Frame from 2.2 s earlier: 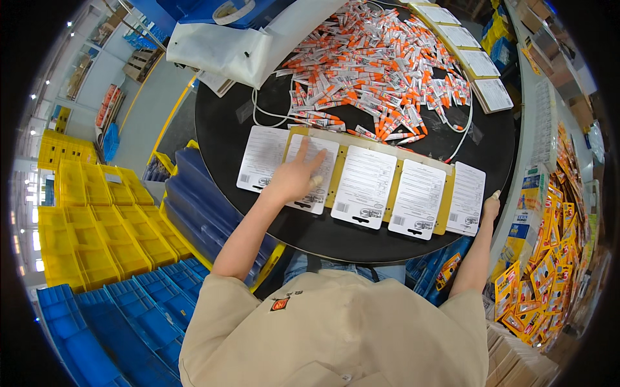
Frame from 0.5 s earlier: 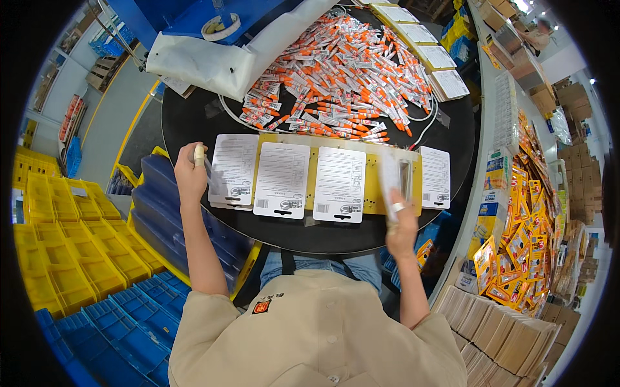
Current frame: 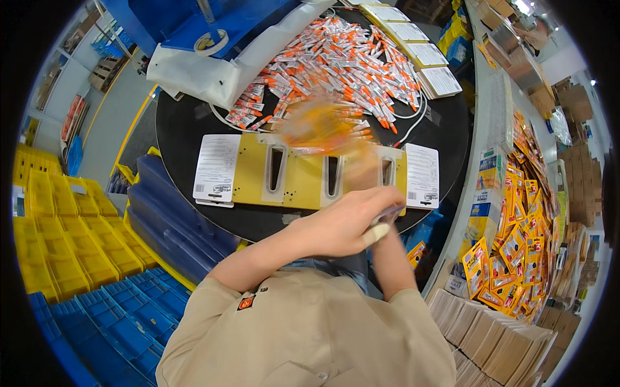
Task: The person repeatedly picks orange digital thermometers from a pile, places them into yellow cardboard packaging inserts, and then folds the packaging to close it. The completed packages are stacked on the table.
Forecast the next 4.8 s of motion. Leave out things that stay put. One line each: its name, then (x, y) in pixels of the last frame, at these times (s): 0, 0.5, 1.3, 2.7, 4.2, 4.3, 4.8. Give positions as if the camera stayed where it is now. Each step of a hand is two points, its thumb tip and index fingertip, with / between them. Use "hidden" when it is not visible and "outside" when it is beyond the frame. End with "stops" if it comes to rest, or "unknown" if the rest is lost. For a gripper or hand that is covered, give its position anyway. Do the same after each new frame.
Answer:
clear plastic blister shells: (389, 213) (383, 182) (334, 168) (300, 226) hidden hidden hidden
orange-capped white tube: hidden hidden hidden hidden hidden (288, 104) (274, 176)
orange-capped white tube: hidden hidden hidden hidden (373, 120) (371, 116) (335, 181)
left hand: (380, 222)/(393, 202) (391, 184)/(380, 172) (342, 167)/(335, 161) (309, 241)/(305, 218) (288, 104)/(285, 100) (289, 107)/(287, 103) (260, 178)/(275, 165)
right hand: (366, 159)/(369, 145) (516, 161)/(515, 157) (382, 160)/(391, 154) (306, 233)/(315, 230) (365, 117)/(380, 118) (361, 114)/(376, 116) (339, 186)/(333, 178)

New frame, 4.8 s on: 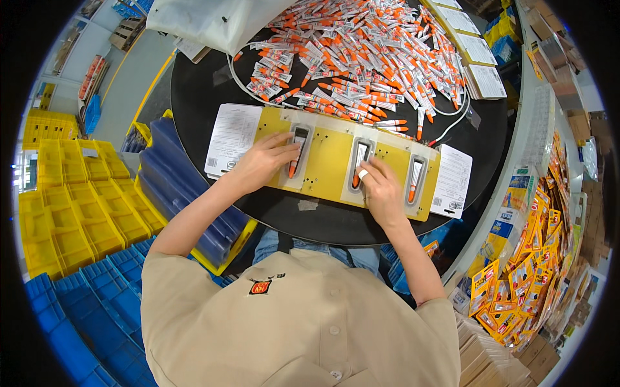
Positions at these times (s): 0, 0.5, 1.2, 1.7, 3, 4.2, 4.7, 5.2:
bunch of sealed yellow blister packs: hidden hidden hidden hidden (385, 169) (552, 224) hidden hidden
clear plastic blister shells: hidden hidden hidden hidden hidden (408, 197) (418, 175) (367, 160)
white printed backing card: hidden (239, 138) (281, 153) (266, 148) hidden hidden hidden hidden
white printed backing card: hidden (456, 177) (328, 177) (327, 166) hidden hidden hidden hidden
white printed backing card: hidden (456, 176) (362, 166) (383, 187) hidden hidden hidden hidden
left hand: (280, 157)/(297, 146) (226, 139)/(214, 131) (289, 172)/(301, 132) (321, 189)/(341, 159) (249, 170)/(248, 164) (415, 197)/(417, 190) (423, 180)/(410, 161) (383, 150)/(379, 132)
right hand: (365, 179)/(360, 169) (462, 179)/(473, 176) (390, 172)/(405, 151) (451, 177)/(464, 171) (438, 217)/(432, 219) (543, 214)/(541, 207) (458, 93)/(459, 90) (449, 139)/(447, 129)

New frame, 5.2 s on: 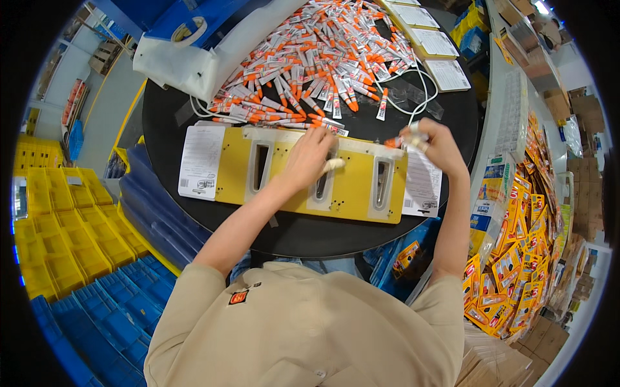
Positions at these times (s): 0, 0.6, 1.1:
orange-capped white tube: (405, 141) (385, 186) (385, 186)
left hand: (340, 158)/(334, 140) (186, 222)/(178, 215) (188, 205)/(185, 203)
right hand: (408, 138)/(405, 128) (385, 93)/(395, 96) (386, 103)/(389, 101)

